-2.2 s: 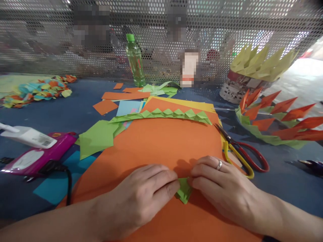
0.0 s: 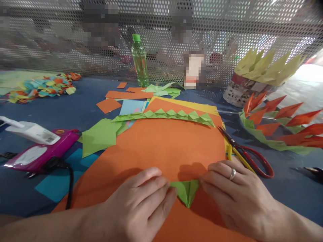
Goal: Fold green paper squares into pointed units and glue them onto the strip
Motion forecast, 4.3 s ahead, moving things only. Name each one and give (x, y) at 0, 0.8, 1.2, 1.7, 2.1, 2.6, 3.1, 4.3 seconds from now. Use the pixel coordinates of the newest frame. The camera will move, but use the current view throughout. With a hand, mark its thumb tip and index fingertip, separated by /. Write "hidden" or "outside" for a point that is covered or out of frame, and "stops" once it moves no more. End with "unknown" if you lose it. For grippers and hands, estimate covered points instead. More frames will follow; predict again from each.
small folded green paper: (186, 192) (196, 202) (181, 168) (181, 177) (185, 174) (186, 184) (184, 183) (184, 180)
left hand: (163, 205)/(176, 195) (172, 216)/(184, 208) (173, 230)/(187, 220) (173, 176)/(184, 161) (175, 184)/(179, 179) (179, 187)/(183, 186) (180, 181)/(184, 182) (173, 179)/(177, 190)
right hand: (215, 186)/(205, 194) (212, 218)/(212, 227) (208, 194)/(191, 187) (188, 218)/(176, 207) (205, 187)/(199, 189) (195, 183)/(193, 189) (192, 182)/(190, 187) (198, 182)/(187, 189)

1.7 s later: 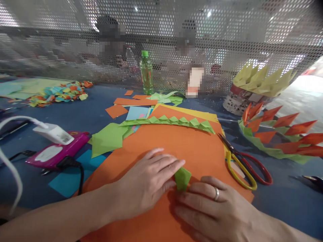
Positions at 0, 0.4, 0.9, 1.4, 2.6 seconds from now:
small folded green paper: (182, 179) (186, 175) (187, 186) (184, 185) (185, 182)
left hand: (174, 178)/(185, 164) (176, 184)/(180, 181) (180, 188)/(184, 187) (181, 183)/(184, 184) (174, 181)/(178, 192)
right hand: (187, 217)/(177, 206) (204, 189)/(198, 190) (195, 185)/(193, 191) (192, 184)/(191, 189) (198, 185)/(187, 191)

